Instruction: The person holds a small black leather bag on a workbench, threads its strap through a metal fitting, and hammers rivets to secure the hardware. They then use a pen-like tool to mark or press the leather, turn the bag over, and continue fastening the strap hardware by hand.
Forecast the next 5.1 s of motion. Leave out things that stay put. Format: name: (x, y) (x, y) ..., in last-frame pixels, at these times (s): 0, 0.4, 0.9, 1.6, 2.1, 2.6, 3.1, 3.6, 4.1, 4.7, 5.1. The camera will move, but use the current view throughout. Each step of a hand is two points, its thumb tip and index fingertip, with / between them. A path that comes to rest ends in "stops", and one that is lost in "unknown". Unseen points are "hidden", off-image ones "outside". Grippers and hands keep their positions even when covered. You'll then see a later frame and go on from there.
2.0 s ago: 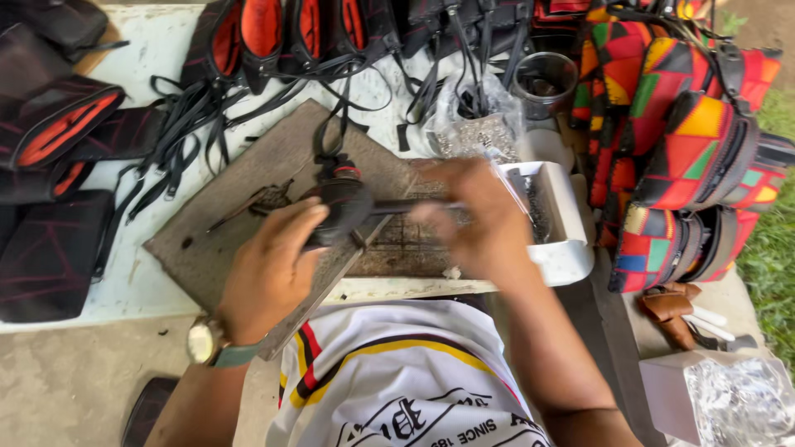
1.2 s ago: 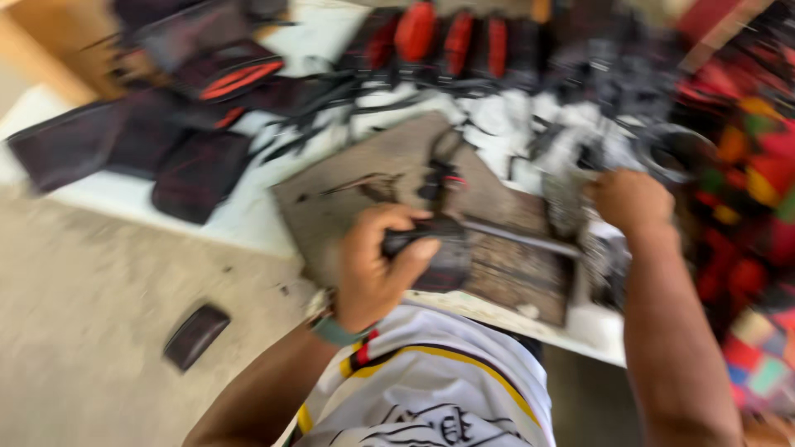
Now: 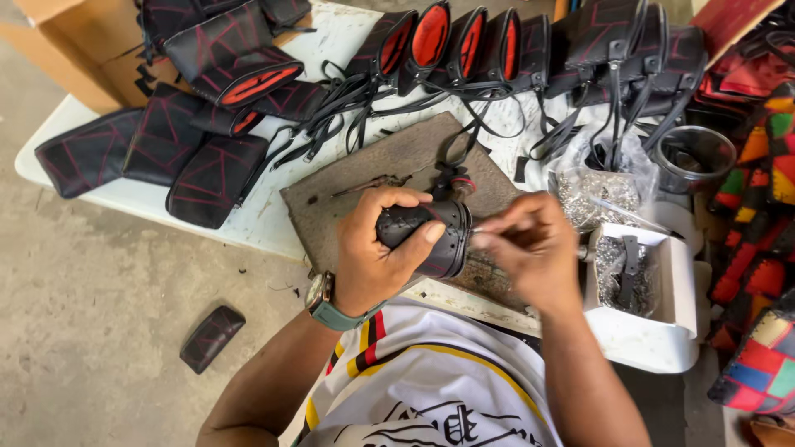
black leather pouch with red lines: (427, 237) (459, 244) (432, 229) (432, 231) (432, 231) (434, 233) (438, 253) (433, 249) (416, 236) (443, 220) (461, 224)
left hand: (435, 224)/(412, 200) (464, 234)/(439, 207) (426, 226)/(406, 201) (428, 232)/(411, 205) (429, 237)/(411, 208) (430, 239)/(414, 209) (432, 276)/(424, 246) (428, 264)/(421, 231) (415, 242)/(403, 208) (439, 227)/(423, 199) (456, 231)/(443, 204)
right hand: (491, 233)/(514, 220) (487, 261)/(511, 239) (623, 200)/(621, 190) (608, 207)/(622, 202) (630, 189)/(627, 183) (623, 201)/(613, 191) (602, 195)/(608, 189) (599, 192)/(614, 183) (605, 188)/(622, 186) (577, 197)/(573, 190) (483, 224)/(510, 205)

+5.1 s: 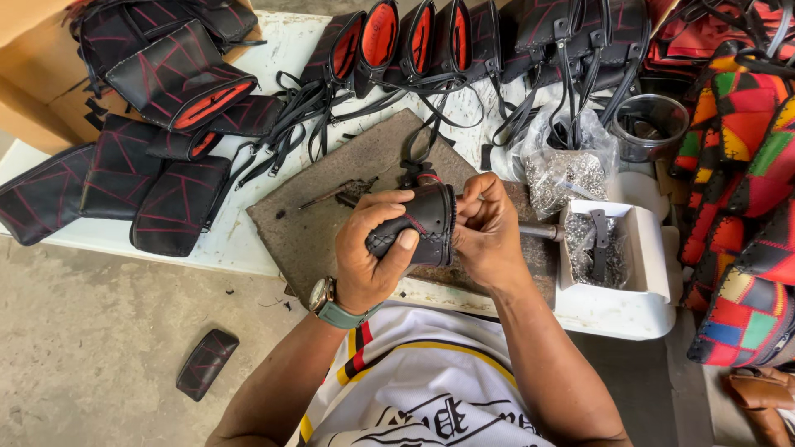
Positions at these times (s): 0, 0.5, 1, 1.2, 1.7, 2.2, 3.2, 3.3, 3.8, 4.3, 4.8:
black leather pouch with red lines: (416, 226) (421, 220) (385, 198) (366, 192) (365, 196) (384, 193) stops
black wrist strap with metal ring: hidden hidden hidden hidden (268, 145) (264, 108) (387, 291) (429, 282) (456, 252) (455, 238) (457, 275)
small black leather tab: (486, 156) (486, 156) (486, 156) (486, 156) (486, 156) (486, 156) (503, 141) (504, 144) (490, 220) (506, 204) (477, 225)
left hand: (415, 232)/(398, 207) (412, 225)/(398, 201) (393, 209)/(371, 187) (376, 208)/(355, 172) (292, 168)/(269, 159) (251, 94)/(234, 89) (369, 248)/(388, 222) (429, 245)/(443, 229) (471, 219)/(472, 204) (455, 218)/(470, 200) (465, 235)/(473, 211)
right hand: (444, 221)/(468, 198) (458, 241)/(474, 203) (415, 226)/(432, 194) (402, 215)/(414, 188) (404, 249)/(395, 227) (473, 176)/(480, 162) (508, 146)/(504, 139) (509, 156)/(510, 144) (491, 231)/(503, 215) (513, 217)/(520, 202) (488, 243)/(494, 227)

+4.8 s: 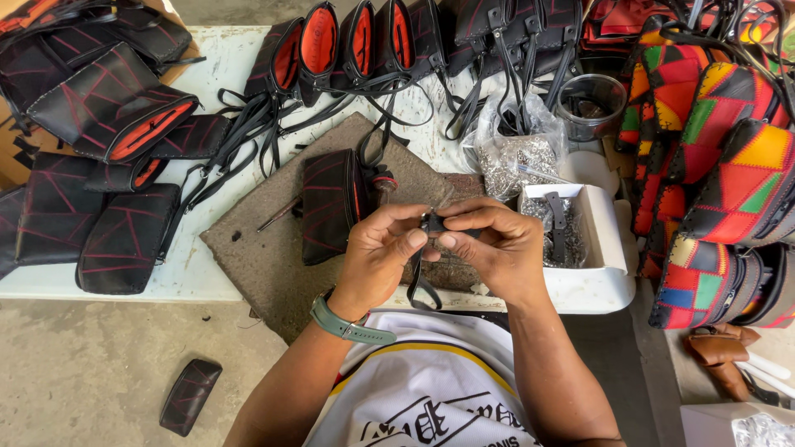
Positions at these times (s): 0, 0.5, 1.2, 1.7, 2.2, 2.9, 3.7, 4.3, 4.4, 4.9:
black leather pouch with red lines: (334, 205) (334, 205) (334, 205) (334, 205) (334, 205) (334, 205) (334, 195) (362, 214) (368, 212) (393, 180)
black wrist strap with metal ring: (419, 276) (406, 274) (421, 256) (420, 256) (435, 248) (417, 276) (501, 267) (412, 265) (416, 264) (451, 277)
small black leather tab: (432, 223) (438, 233) (438, 254) (442, 251) (454, 244) (444, 242) (515, 216) (474, 223) (469, 224) (442, 229)
left hand: (421, 235)/(427, 210) (425, 249)/(436, 222) (434, 274)/(430, 252) (445, 271)/(433, 250) (443, 262)/(442, 237) (438, 256)/(443, 235) (381, 263)/(371, 259) (331, 203)/(341, 219) (342, 203)/(341, 231) (379, 203)/(372, 225)
right hand: (444, 240)/(448, 224) (450, 246)/(450, 234) (443, 262)/(456, 259) (452, 256)/(463, 250) (466, 254)/(474, 244) (453, 259)/(457, 236) (509, 230)/(509, 216) (404, 236)/(404, 230) (411, 231)/(411, 225) (446, 230)/(452, 210)

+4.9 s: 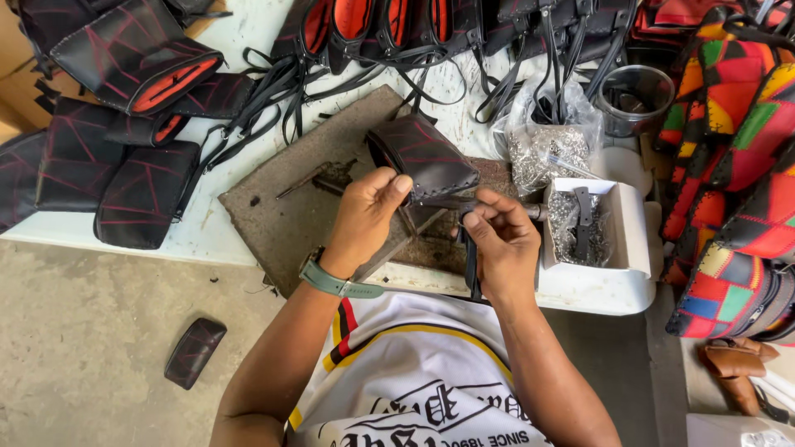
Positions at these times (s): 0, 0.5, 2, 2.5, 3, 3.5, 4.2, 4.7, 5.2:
black leather pouch with red lines: (422, 158) (426, 162) (425, 153) (445, 146) (425, 153) (414, 149) (424, 186) (432, 179) (431, 177)
black wrist strap with metal ring: (472, 263) (461, 281) (423, 235) (436, 244) (445, 252) (464, 255) (479, 291) (426, 281) (425, 280)
small black leather tab: (467, 214) (437, 214) (417, 187) (433, 194) (449, 207) (461, 223) (478, 245) (418, 198) (415, 217)
left hand: (407, 180)/(396, 203) (425, 202)/(407, 224) (413, 171)/(405, 182) (432, 190)/(431, 195) (444, 207)/(434, 213) (456, 220)/(451, 213) (477, 253)/(461, 253) (409, 193)/(415, 194) (416, 206)/(415, 210)
right hand: (472, 215)/(480, 195) (446, 221)/(464, 222) (589, 220)/(592, 220) (486, 227)/(492, 225) (457, 219)/(497, 194) (469, 219)/(513, 198) (483, 249)/(482, 220) (449, 219)/(458, 173) (458, 227)/(459, 189)

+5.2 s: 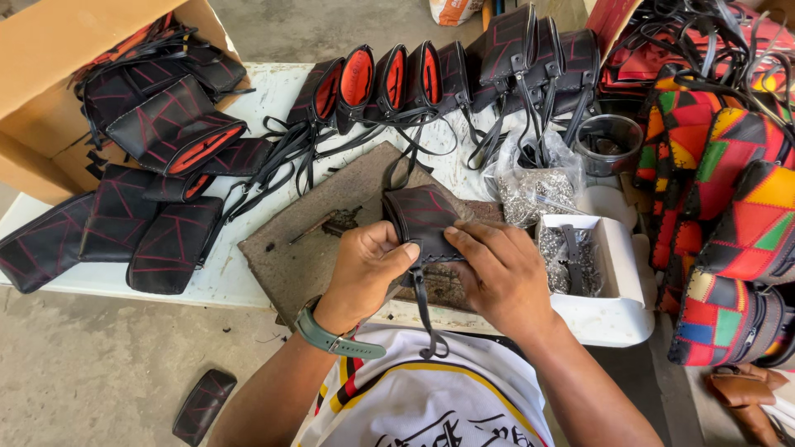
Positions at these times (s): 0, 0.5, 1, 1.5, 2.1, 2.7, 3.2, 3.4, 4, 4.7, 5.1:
black leather pouch with red lines: (426, 222) (422, 237) (455, 232) (451, 237) (443, 253) (451, 247) (449, 247) (451, 231) (438, 222) (445, 224) (439, 230)
black wrist strap with metal ring: (425, 317) (419, 248) (413, 176) (452, 172) (441, 184) (444, 182) (424, 185) (417, 166) (397, 178) (393, 179) (389, 182)
small black leather tab: (414, 258) (428, 235) (444, 209) (461, 220) (443, 237) (456, 230) (426, 223) (434, 216) (422, 202) (431, 206) (429, 207)
left hand: (414, 249)/(413, 253) (404, 215)/(414, 219) (431, 235)/(440, 223) (443, 235)/(450, 226) (431, 252)/(429, 246) (448, 249)/(441, 252) (428, 232)/(424, 236) (432, 230)/(430, 229) (419, 217)/(422, 216) (429, 220)/(424, 222) (434, 225)/(429, 223)
right hand: (453, 266)/(450, 231) (443, 243)/(457, 224) (455, 223)/(477, 186) (469, 244)/(470, 234) (451, 262)/(461, 251) (454, 261)/(464, 246) (583, 265)/(581, 270) (579, 264)/(574, 265) (584, 250)/(571, 256) (553, 218)/(543, 206) (466, 238)/(437, 201)

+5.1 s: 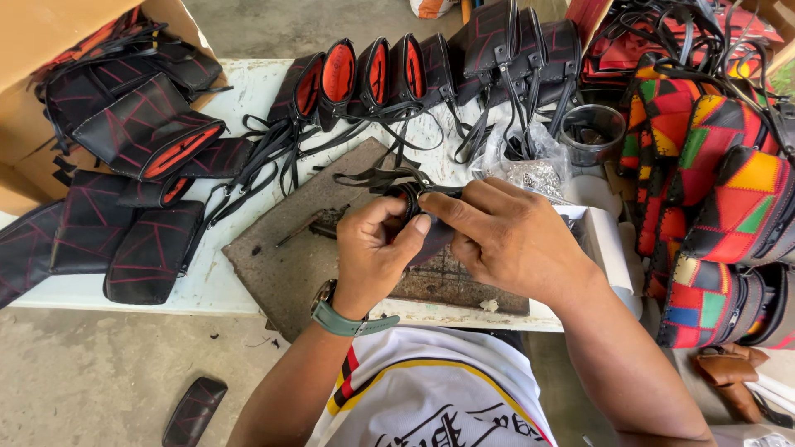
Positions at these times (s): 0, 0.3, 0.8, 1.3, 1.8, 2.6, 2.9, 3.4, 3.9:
black leather pouch with red lines: (430, 226) (424, 222) (428, 225) (411, 228) stops
black wrist strap with metal ring: (376, 179) (380, 172) (382, 188) (363, 175) (365, 190) (387, 184) (362, 184) (363, 187) (353, 185)
small black leather tab: (419, 202) (411, 198) (421, 206) (394, 201) (408, 202) (407, 198) (404, 199) (400, 200) (398, 204)
left hand: (424, 221)/(419, 219) (412, 211)/(408, 218) (418, 218)/(415, 222) (396, 212)/(393, 218) (398, 221)/(402, 217) (392, 218)/(398, 219) (401, 220)/(398, 216) (397, 220)/(396, 216) (395, 219)/(391, 220)
right hand: (458, 233)/(427, 196) (460, 222)/(446, 201) (445, 222)/(439, 207) (421, 230)/(414, 214) (424, 216)/(424, 204) (441, 231)/(421, 212) (431, 233)/(417, 218) (416, 220)/(417, 204) (416, 220)/(417, 207)

